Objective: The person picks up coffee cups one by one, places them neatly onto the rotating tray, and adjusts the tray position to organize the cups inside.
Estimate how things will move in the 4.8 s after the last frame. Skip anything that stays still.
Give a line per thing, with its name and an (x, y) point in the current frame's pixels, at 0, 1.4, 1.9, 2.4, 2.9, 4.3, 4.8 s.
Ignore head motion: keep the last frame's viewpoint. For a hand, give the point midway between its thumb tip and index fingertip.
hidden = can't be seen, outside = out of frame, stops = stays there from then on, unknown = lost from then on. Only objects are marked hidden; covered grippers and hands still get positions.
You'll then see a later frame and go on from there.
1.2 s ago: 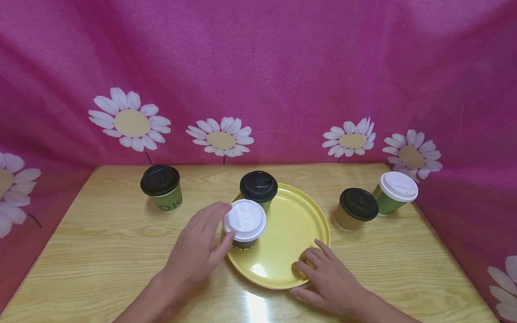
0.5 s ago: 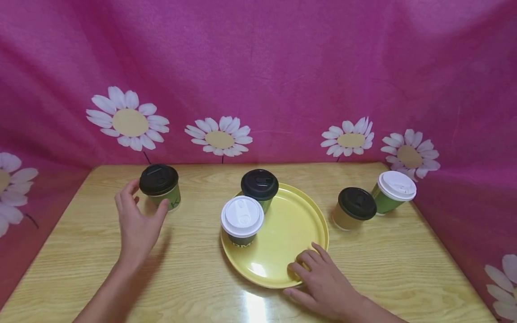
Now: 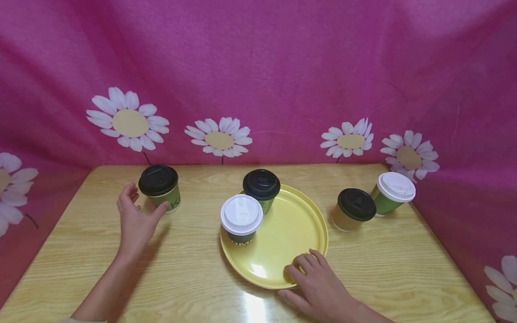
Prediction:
green lettered cup with black lid: (162, 188) (161, 190) (161, 190) (164, 198) (174, 207) (224, 242) (243, 246)
left hand: (158, 193) (168, 188) (167, 188) (170, 196) (179, 205) (228, 238) (244, 242)

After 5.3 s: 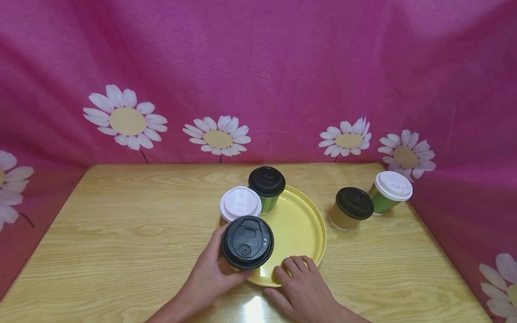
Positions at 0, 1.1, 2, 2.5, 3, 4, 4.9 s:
green lettered cup with black lid: (248, 247) (254, 251) (256, 249) stops

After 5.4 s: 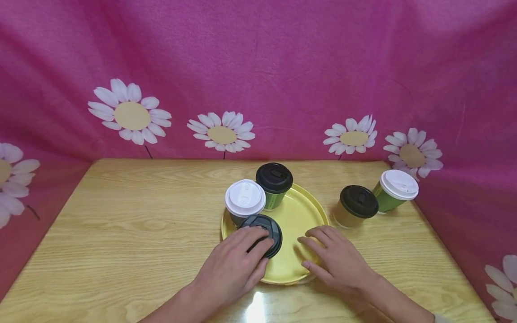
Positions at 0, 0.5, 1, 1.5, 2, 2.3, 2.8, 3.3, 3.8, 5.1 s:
green lettered cup with black lid: (261, 242) (260, 242) (260, 242) (260, 242) (259, 241) (257, 240) (254, 237) (251, 234) (250, 232) (246, 224)
left hand: (271, 246) (271, 245) (270, 245) (269, 245) (268, 244) (267, 243) (264, 241) (262, 238) (261, 235) (254, 227)
right hand: (302, 247) (309, 246) (310, 251) (311, 254) (310, 256) (309, 258) (306, 261) (303, 265) (301, 267) (292, 274)

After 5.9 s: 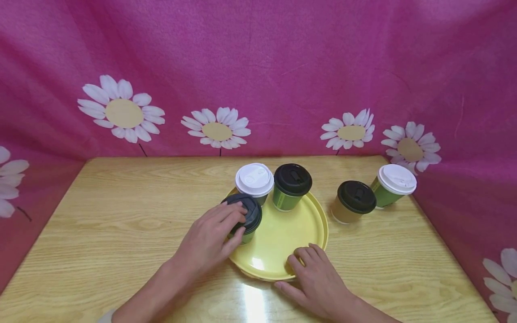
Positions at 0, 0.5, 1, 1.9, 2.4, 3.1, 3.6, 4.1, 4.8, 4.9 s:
left hand: (249, 222) (248, 222) (255, 231) (274, 270) (270, 272) (266, 273) stops
right hand: (287, 272) (286, 273) (284, 274) (284, 275) (283, 275) (282, 276) (284, 273) (300, 246) (331, 222) (336, 221)

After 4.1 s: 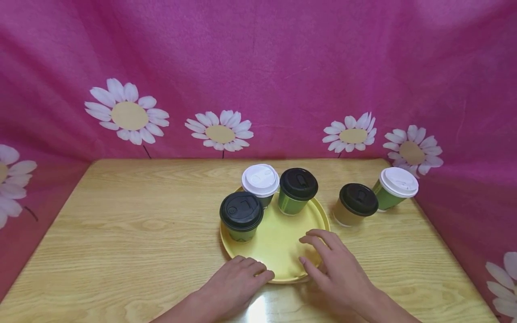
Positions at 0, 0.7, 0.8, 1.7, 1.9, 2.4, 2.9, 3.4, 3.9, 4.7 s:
brown cup with black lid: (355, 205) (355, 205) (355, 205) (355, 205) (355, 205) (355, 204) (355, 204) (357, 203) (353, 205) (319, 227)
right hand: (302, 247) (333, 224) (339, 223) (359, 217) (359, 213) (354, 205) (353, 202) (355, 201) (352, 206) (319, 225)

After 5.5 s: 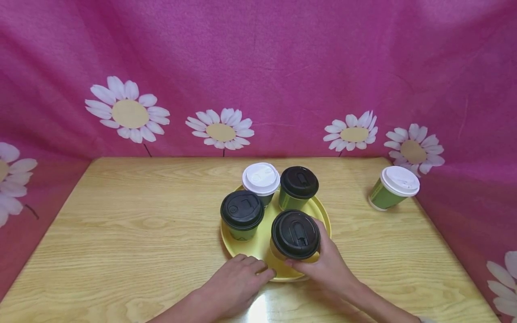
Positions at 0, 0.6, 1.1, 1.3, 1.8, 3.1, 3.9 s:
brown cup with black lid: (294, 240) (287, 241) (284, 242) (284, 242) (280, 243) (273, 246) (273, 247)
left hand: (270, 275) (268, 273) (268, 253) (269, 248) (276, 249) (274, 254) (274, 254)
right hand: (296, 236) (289, 237) (286, 238) (286, 238) (281, 239) (274, 244) (308, 236)

